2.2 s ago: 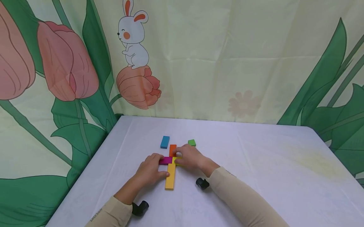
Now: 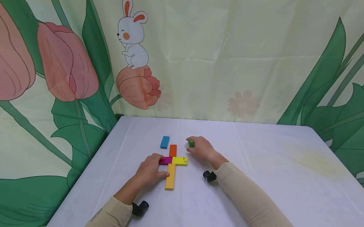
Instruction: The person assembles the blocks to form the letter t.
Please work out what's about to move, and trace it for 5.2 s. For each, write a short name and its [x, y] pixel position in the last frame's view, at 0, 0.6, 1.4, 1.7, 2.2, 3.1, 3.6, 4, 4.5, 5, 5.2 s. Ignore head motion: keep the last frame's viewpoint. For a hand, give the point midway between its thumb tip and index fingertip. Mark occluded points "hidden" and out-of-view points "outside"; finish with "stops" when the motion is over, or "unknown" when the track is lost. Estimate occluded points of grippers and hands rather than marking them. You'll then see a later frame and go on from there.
small green square block: [192, 144] [192, 142] [193, 142] [194, 143] [193, 142] [194, 143] [193, 143] [189, 149] [185, 156] [183, 164] [182, 168]
right hand: [188, 145] [192, 142] [194, 142] [195, 142] [193, 141] [195, 143] [195, 143] [192, 149] [187, 157] [184, 166] [183, 170]

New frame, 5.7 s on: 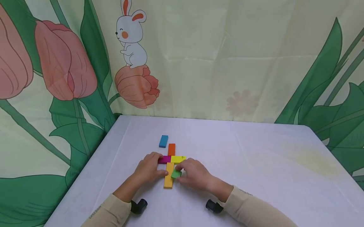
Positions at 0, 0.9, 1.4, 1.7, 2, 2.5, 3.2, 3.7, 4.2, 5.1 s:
small green square block: [176, 175] [175, 185] [174, 192] [174, 196] [173, 196] [172, 195] stops
right hand: [177, 176] [175, 188] [175, 194] [174, 198] [174, 200] [173, 198] [174, 195] [173, 194] [173, 193] [177, 180]

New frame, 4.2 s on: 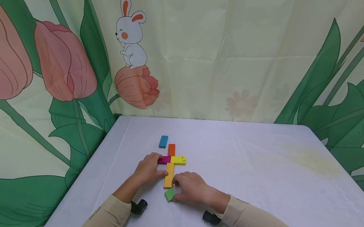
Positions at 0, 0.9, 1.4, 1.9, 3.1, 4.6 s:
left hand: [166, 167] [167, 167] [167, 167] [166, 167] [159, 150] [160, 141]
right hand: [174, 194] [177, 180] [175, 164] [172, 162] stops

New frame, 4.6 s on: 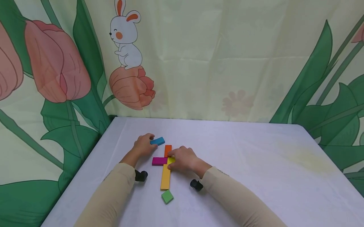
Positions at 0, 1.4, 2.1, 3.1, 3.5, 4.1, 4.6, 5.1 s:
blue rectangular block: [158, 141] [153, 144] [152, 148] [152, 155] [152, 159] [154, 165] [156, 170] [157, 175]
left hand: [157, 142] [153, 144] [152, 149] [152, 156] [152, 161] [154, 166] [157, 173] [159, 177]

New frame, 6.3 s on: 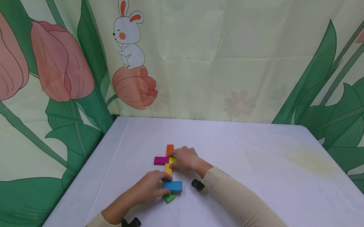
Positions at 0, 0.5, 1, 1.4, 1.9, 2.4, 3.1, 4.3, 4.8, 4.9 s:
blue rectangular block: [173, 187] [177, 190] [181, 195] [184, 197] [184, 199] [184, 199] [184, 202] stops
left hand: [174, 189] [178, 192] [181, 197] [184, 199] [184, 202] [182, 201] [182, 205] [181, 206] [180, 203] [179, 199]

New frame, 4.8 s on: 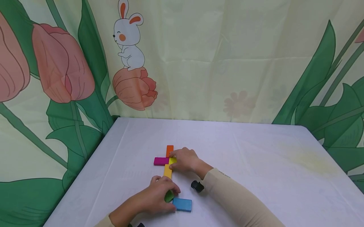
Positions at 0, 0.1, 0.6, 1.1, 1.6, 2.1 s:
left hand: [180, 204] [179, 200] [171, 190] stops

